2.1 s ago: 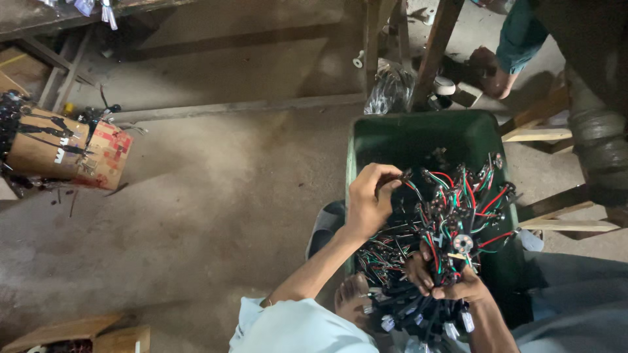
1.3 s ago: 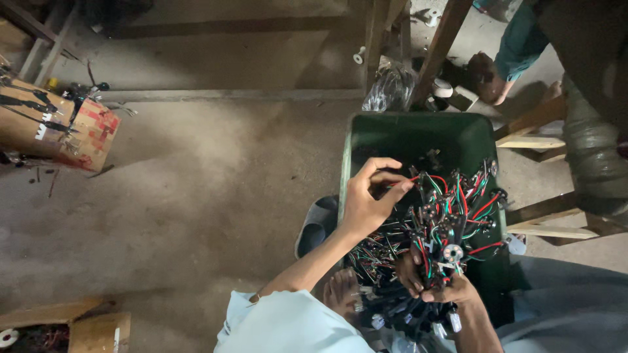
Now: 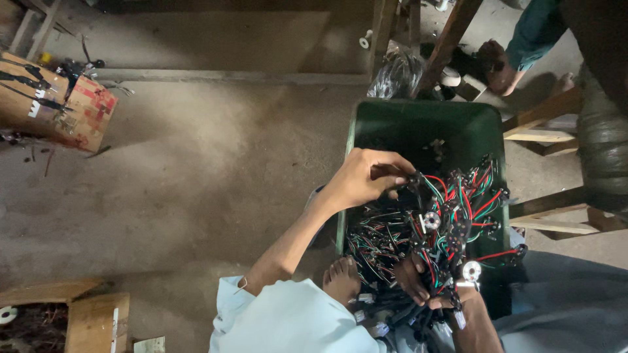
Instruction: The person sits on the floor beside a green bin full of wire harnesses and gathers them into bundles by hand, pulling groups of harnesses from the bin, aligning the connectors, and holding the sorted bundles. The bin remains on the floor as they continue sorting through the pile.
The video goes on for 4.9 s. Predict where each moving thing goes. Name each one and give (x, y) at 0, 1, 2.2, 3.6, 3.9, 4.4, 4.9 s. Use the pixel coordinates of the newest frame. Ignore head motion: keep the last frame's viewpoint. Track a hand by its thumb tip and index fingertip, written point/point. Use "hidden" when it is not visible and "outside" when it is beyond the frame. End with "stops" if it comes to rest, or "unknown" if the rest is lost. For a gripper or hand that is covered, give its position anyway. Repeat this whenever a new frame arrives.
large bundle of black wire harnesses with red and green ends: (444, 260) (438, 245) (417, 227) (375, 275) (376, 273) (359, 238) (352, 232)
left hand: (400, 180)/(412, 172) (369, 164)/(389, 160) (334, 200)/(359, 199) (375, 273)/(388, 251) (372, 277)/(383, 262) (370, 241)/(368, 222) (359, 233)/(362, 218)
right hand: (437, 308)/(423, 270) (422, 289)/(417, 250) (412, 216)/(425, 205) (388, 205)/(372, 198) (402, 205)/(372, 186) (387, 234)/(388, 239) (403, 221)/(397, 220)

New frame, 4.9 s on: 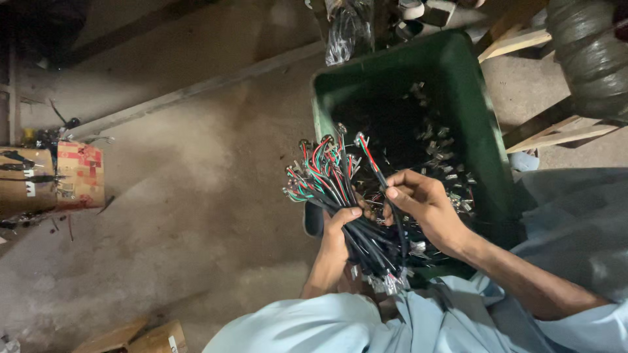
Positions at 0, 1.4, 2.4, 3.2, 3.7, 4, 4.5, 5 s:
large bundle of black wire harnesses with red and green ends: (348, 214) (357, 219) (359, 217) (357, 221) (358, 222) (359, 223) (353, 224) (358, 221)
smaller bundle of black wire harnesses with red and green ends: (387, 191) (414, 182) (395, 188) (407, 193) (404, 194) (393, 204) (408, 189) (410, 191)
left hand: (354, 213)/(354, 196) (364, 207)/(366, 200) (389, 215)/(378, 194) (377, 235)/(378, 218) (376, 219)/(359, 201) (372, 218)/(360, 204) (365, 216)/(361, 206) (370, 216)/(366, 203)
right hand: (391, 191)/(385, 190) (399, 183)/(394, 182) (381, 198)/(384, 204) (400, 184)/(396, 196) (387, 193)/(386, 199) (374, 211)/(378, 216) (392, 190)/(391, 198) (394, 188)/(397, 199)

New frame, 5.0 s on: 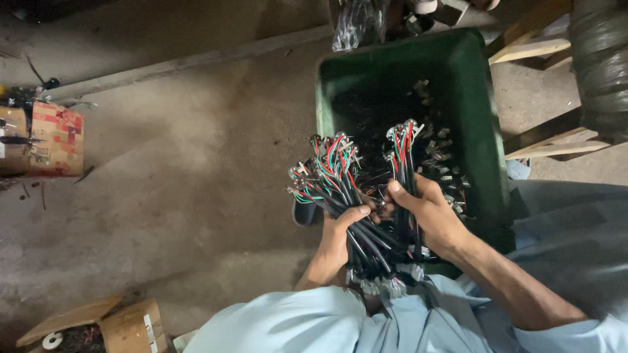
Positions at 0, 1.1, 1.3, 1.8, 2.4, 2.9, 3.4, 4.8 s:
large bundle of black wire harnesses with red and green ends: (351, 214) (364, 214) (361, 214) (361, 221) (364, 225) (365, 220) (365, 217) (331, 200)
smaller bundle of black wire harnesses with red and green ends: (407, 188) (460, 153) (484, 151) (414, 179) (408, 176) (433, 161) (533, 121) (411, 193)
left hand: (364, 210)/(361, 197) (383, 221)/(384, 208) (379, 221)/(381, 209) (377, 227)/(379, 218) (380, 233)/(383, 220) (369, 228)/(388, 209) (377, 215)/(377, 207) (349, 190)/(347, 178)
right hand: (392, 184)/(393, 195) (425, 149)/(432, 160) (448, 137)/(453, 145) (380, 189)/(387, 190) (373, 185)/(377, 186) (404, 150)/(412, 163) (509, 114)/(518, 110) (398, 195)/(397, 217)

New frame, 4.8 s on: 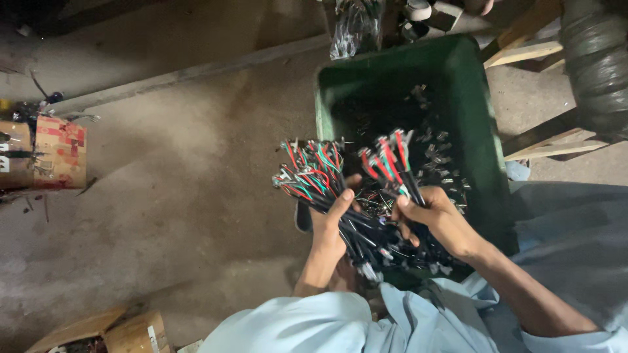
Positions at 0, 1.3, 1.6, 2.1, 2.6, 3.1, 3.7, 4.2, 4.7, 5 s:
large bundle of black wire harnesses with red and green ends: (334, 206) (352, 205) (368, 209) (367, 210) (370, 216) (371, 216) (372, 215) (309, 211) (339, 217) (338, 218)
smaller bundle of black wire harnesses with red and green ends: (412, 196) (426, 190) (427, 189) (428, 191) (423, 197) (429, 196) (421, 199) (540, 147) (450, 185) (443, 190)
left hand: (350, 195)/(349, 183) (375, 201)/(363, 184) (396, 208)/(387, 185) (391, 207)/(381, 184) (392, 215)/(388, 197) (384, 204)/(382, 192) (382, 202)/(385, 197) (323, 199)/(314, 192) (354, 205)/(349, 197) (354, 206)/(350, 195)
right hand: (399, 199)/(399, 221) (403, 199)/(406, 197) (399, 193)/(401, 193) (402, 195)/(408, 197) (401, 202)/(391, 201) (405, 202)/(403, 200) (395, 209)/(396, 213) (497, 144)/(499, 142) (420, 187)/(427, 178) (416, 187)/(424, 180)

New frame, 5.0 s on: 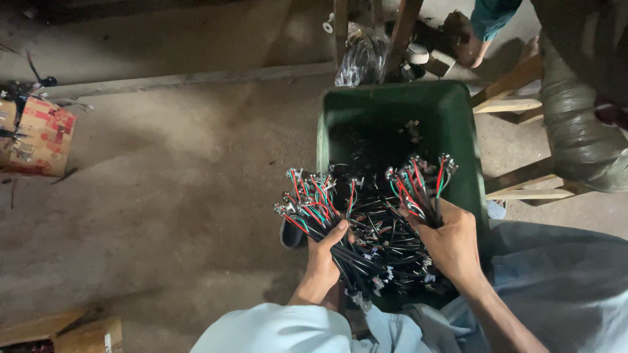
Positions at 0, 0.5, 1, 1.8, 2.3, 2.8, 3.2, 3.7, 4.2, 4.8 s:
large bundle of black wire harnesses with red and green ends: (327, 235) (329, 236) (328, 235) (348, 234) (345, 237) (349, 240) (323, 238) (329, 236) (347, 237) (336, 238)
smaller bundle of black wire harnesses with red and green ends: (430, 218) (428, 218) (425, 218) (407, 228) (405, 229) (403, 233) (411, 229) (402, 233) (406, 232) (407, 230)
left hand: (344, 225)/(340, 214) (343, 225)/(339, 216) (344, 224)/(338, 215) (366, 225)/(363, 214) (369, 236)/(362, 222) (375, 242)/(368, 220) (337, 219)/(331, 216) (351, 226)/(343, 216) (375, 237)/(367, 229) (353, 226)/(347, 213)
right hand: (405, 212)/(413, 207) (408, 212)/(398, 216) (402, 214)/(394, 215) (383, 222)/(385, 236) (391, 218)/(379, 223) (376, 229)/(374, 232) (390, 221)/(390, 227) (384, 225)/(379, 234) (379, 225)/(383, 235) (384, 216)/(384, 224)

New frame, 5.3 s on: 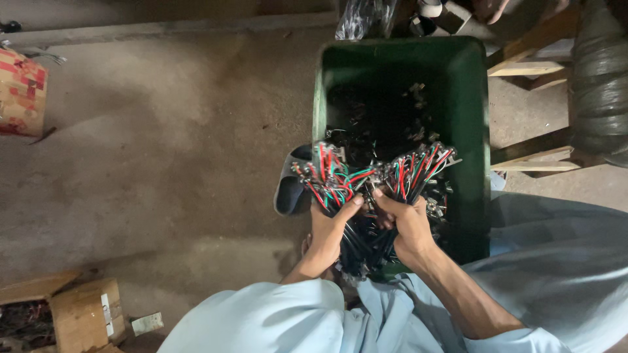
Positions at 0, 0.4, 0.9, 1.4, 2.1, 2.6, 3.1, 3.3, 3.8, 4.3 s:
large bundle of black wire harnesses with red and green ends: (336, 208) (326, 207) (345, 212) (333, 209) (348, 212) (323, 206) (324, 203) (330, 204) (325, 204) (321, 203)
smaller bundle of black wire harnesses with red and green ends: (404, 202) (407, 200) (398, 207) (396, 206) (406, 204) (401, 201) (406, 199) (396, 202) (398, 204) (387, 204)
left hand: (359, 200)/(352, 187) (349, 193)/(343, 187) (367, 207)/(360, 190) (352, 201)/(340, 179) (374, 213)/(372, 197) (344, 192)/(339, 184) (348, 196)/(343, 188) (352, 198)/(347, 188) (349, 198)/(340, 183) (338, 188)/(331, 181)
right hand: (376, 193)/(376, 194) (383, 190)/(390, 197) (377, 191)/(381, 201) (369, 200)/(371, 202) (378, 191)/(382, 193) (385, 191)/(383, 192) (378, 190)/(385, 192) (361, 209)/(367, 195) (366, 206)/(370, 204) (361, 205)/(365, 204)

